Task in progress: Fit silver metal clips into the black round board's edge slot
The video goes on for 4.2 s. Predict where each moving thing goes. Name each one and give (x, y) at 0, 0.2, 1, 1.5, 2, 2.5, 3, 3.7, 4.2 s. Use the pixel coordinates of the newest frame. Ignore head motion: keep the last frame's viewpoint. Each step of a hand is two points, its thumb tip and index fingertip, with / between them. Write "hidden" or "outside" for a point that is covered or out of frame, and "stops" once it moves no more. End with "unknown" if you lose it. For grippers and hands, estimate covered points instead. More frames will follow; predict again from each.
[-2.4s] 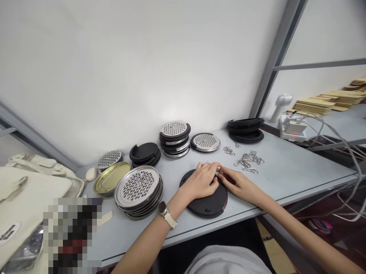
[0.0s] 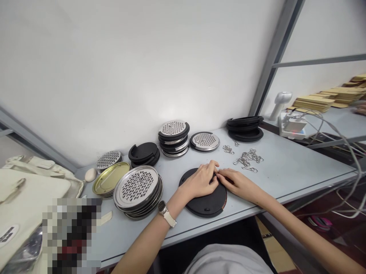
right hand: (218, 176)/(219, 183) (218, 176)/(222, 183) (219, 176)/(220, 182) (219, 177)/(223, 183) (219, 178)/(227, 184) (219, 178)/(228, 184) (219, 179)/(230, 183) (221, 177)/(229, 181) (219, 174)/(224, 182)

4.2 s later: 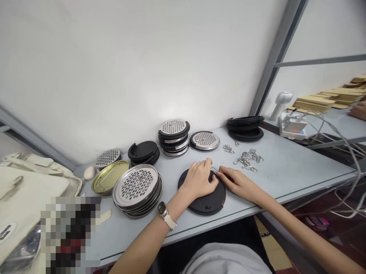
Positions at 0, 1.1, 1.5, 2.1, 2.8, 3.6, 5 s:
left hand: (214, 176)/(214, 166) (217, 179)/(221, 169) stops

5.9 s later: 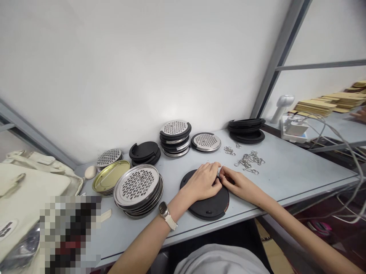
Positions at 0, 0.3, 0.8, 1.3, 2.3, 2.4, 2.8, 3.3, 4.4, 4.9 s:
right hand: (221, 178)/(224, 181) (220, 178)/(224, 181) (220, 178)/(222, 181) (220, 178)/(223, 180) (220, 175)/(221, 182) (220, 175)/(220, 182) (221, 177)/(226, 182) (220, 178)/(224, 182) (221, 176)/(216, 178) (221, 176)/(219, 181)

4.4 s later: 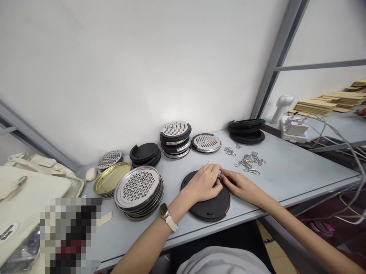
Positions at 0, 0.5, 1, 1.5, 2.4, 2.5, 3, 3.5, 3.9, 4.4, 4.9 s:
right hand: (222, 177)/(217, 179) (222, 177)/(220, 182) (221, 176)/(217, 180) (221, 176)/(213, 175) (221, 178)/(219, 182) (221, 177)/(220, 182) (222, 178)/(227, 184) (222, 178)/(220, 182) (222, 178)/(213, 176) (222, 177)/(214, 175) (221, 177)/(221, 183)

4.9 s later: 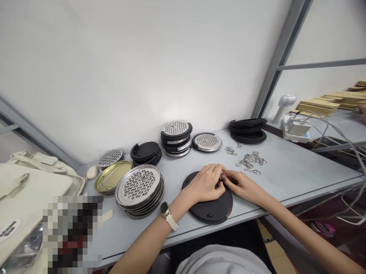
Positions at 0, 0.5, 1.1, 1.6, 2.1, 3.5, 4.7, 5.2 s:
left hand: (221, 183)/(227, 176) (221, 183)/(227, 176) (221, 183)/(228, 176) (219, 181)/(226, 174) (217, 180)/(221, 170) (221, 180)/(219, 178) (216, 175)/(213, 172) (221, 185)/(215, 187)
right hand: (222, 177)/(221, 183) (222, 177)/(215, 177) (222, 176)/(218, 178) (222, 176)/(221, 181) (222, 174)/(230, 182) (221, 174)/(227, 183) (223, 172)/(230, 181) (222, 175)/(228, 184)

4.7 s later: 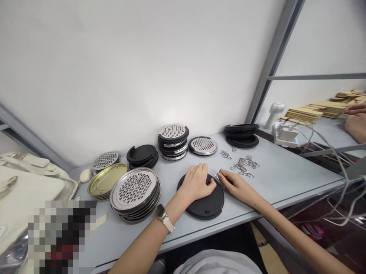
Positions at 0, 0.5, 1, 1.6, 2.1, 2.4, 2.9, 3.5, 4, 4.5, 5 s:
left hand: (212, 178)/(209, 175) (216, 188)/(211, 190) (218, 187)/(209, 189) (217, 187)/(214, 179) (218, 187)/(214, 182) (217, 183)/(214, 175) stops
right hand: (218, 175)/(225, 184) (217, 178)/(223, 187) (218, 181)/(224, 189) (217, 180)/(219, 188) (217, 181)/(216, 187) (217, 180)/(218, 188) (217, 179)/(221, 188) (218, 177)/(224, 186) (219, 174)/(228, 184) (218, 175)/(225, 183) (217, 180)/(222, 188)

